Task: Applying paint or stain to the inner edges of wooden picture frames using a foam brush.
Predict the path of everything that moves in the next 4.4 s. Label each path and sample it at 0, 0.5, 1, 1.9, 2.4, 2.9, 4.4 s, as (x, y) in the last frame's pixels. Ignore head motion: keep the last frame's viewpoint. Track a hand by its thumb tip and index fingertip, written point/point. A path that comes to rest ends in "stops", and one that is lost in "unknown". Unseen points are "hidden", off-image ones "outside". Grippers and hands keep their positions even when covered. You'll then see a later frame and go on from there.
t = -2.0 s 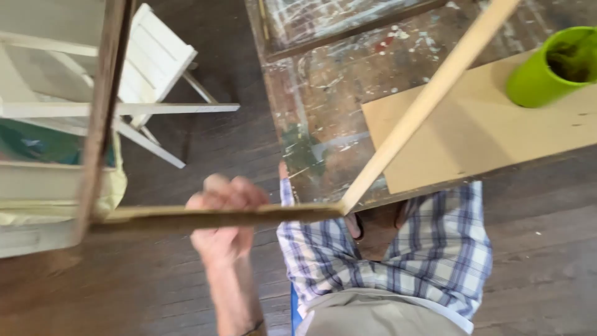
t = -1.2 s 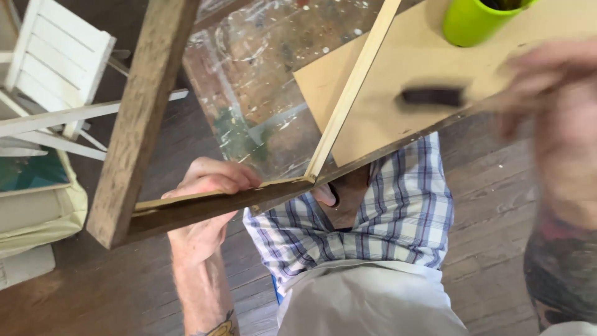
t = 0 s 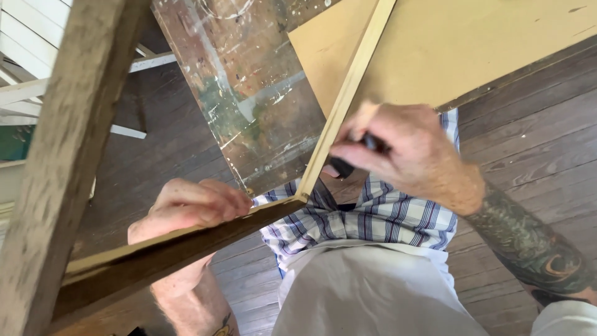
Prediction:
wooden picture frame: (247, 224) (253, 215) (249, 217) (250, 216) (249, 215) (250, 215) (232, 196)
foam brush with wooden handle: (354, 140) (315, 171) (311, 178) (287, 191) (307, 168) (311, 157) (415, 167)
left hand: (217, 239)/(220, 223) (204, 231)/(203, 218) (203, 227)/(209, 220) (202, 226)/(211, 219) (202, 224)/(211, 218) (203, 224)/(212, 218) (195, 196)/(178, 173)
right hand: (334, 152)/(350, 146) (300, 187)/(313, 174) (299, 198)/(310, 176) (287, 209)/(300, 186) (297, 196)/(309, 172) (299, 183)/(313, 165) (416, 173)/(418, 161)

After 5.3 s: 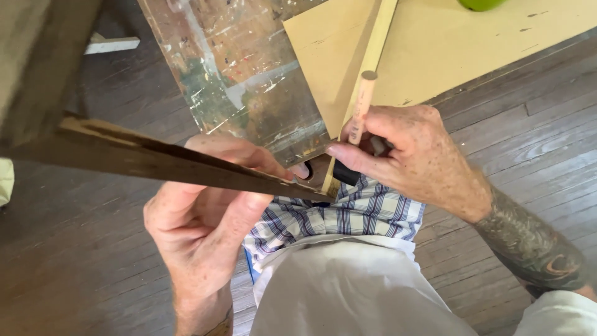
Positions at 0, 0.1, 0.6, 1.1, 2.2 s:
wooden picture frame: (252, 181) (247, 179) (253, 186) (258, 187) outside
foam brush with wooden handle: (355, 133) (352, 134) (347, 139) (350, 119) outside
left hand: (266, 190)/(259, 165) (267, 190)/(259, 163) (269, 195)/(267, 175) (271, 195)/(272, 173) (224, 119)/(229, 128)
right hand: (334, 153)/(359, 151) (329, 154)/(355, 152) (333, 153)/(352, 149) (341, 135)/(356, 134) outside

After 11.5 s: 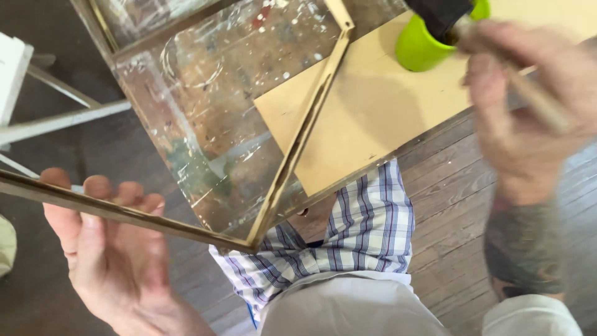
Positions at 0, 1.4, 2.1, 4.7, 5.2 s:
wooden picture frame: (187, 231) (179, 230) (167, 267) (179, 266) (173, 261)
foam brush with wooden handle: (485, 51) (391, 14) (355, 17) hidden hidden
left hand: (96, 218)/(57, 178) (97, 219)/(62, 178) (165, 278)/(146, 243) (166, 277)/(130, 233) (161, 276)/(123, 233)
right hand: (482, 53)/(490, 23) (363, 61)/(362, 17) (344, 24)/(350, 15) unknown

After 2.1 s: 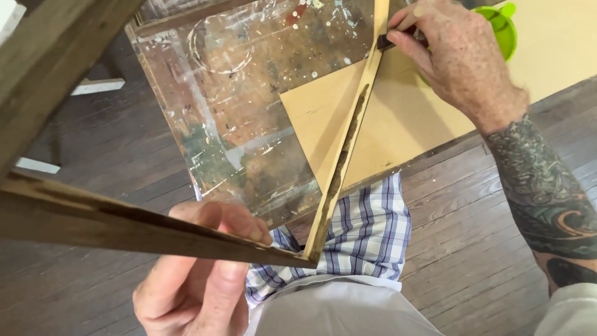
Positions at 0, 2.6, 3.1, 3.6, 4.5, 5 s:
wooden picture frame: (243, 250) (248, 251) (241, 245) (241, 244) (238, 240) (237, 239)
foam brush with wooden handle: (403, 30) hidden hidden (390, 41) (393, 35) (395, 32)
left hand: (241, 261)/(222, 223) (233, 261)/(199, 212) (229, 260)/(194, 211) (227, 258)/(194, 210) (230, 259)/(193, 216) (233, 259)/(194, 219)

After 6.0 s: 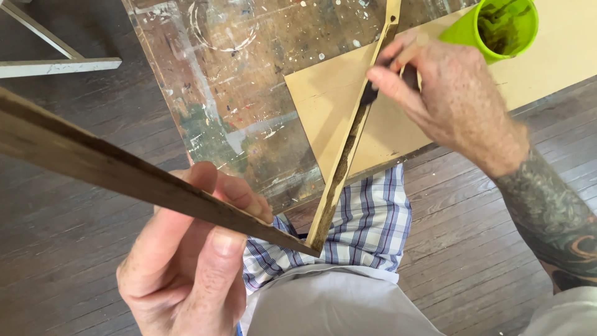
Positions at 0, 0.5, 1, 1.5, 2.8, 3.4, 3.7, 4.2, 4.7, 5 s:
wooden picture frame: (244, 223) (244, 225) (243, 223) (248, 223) (247, 220) (241, 209) (235, 208) (238, 196) (244, 194) (244, 192)
foam brush with wooden handle: (384, 75) (407, 36) (423, 47) (415, 36) (400, 57) (393, 112) (396, 90) (384, 128) (392, 149) (384, 155)
left hand: (234, 241)/(192, 191) (234, 240)/(198, 192) (234, 244)/(194, 195) (236, 243)/(194, 189) (244, 243)/(206, 190) (246, 243)/(208, 184) (237, 243)/(198, 187) (236, 234)/(199, 177) (244, 233)/(206, 175) (245, 230)/(202, 174)
right hand: (374, 76)/(394, 85) (396, 26)/(411, 35) (407, 38)/(433, 52) (400, 25)/(417, 36) (385, 56)/(406, 51) (378, 124)/(391, 107) (375, 98)/(391, 83) (369, 147)/(376, 131) (373, 174)/(380, 154) (365, 180)/(367, 156)

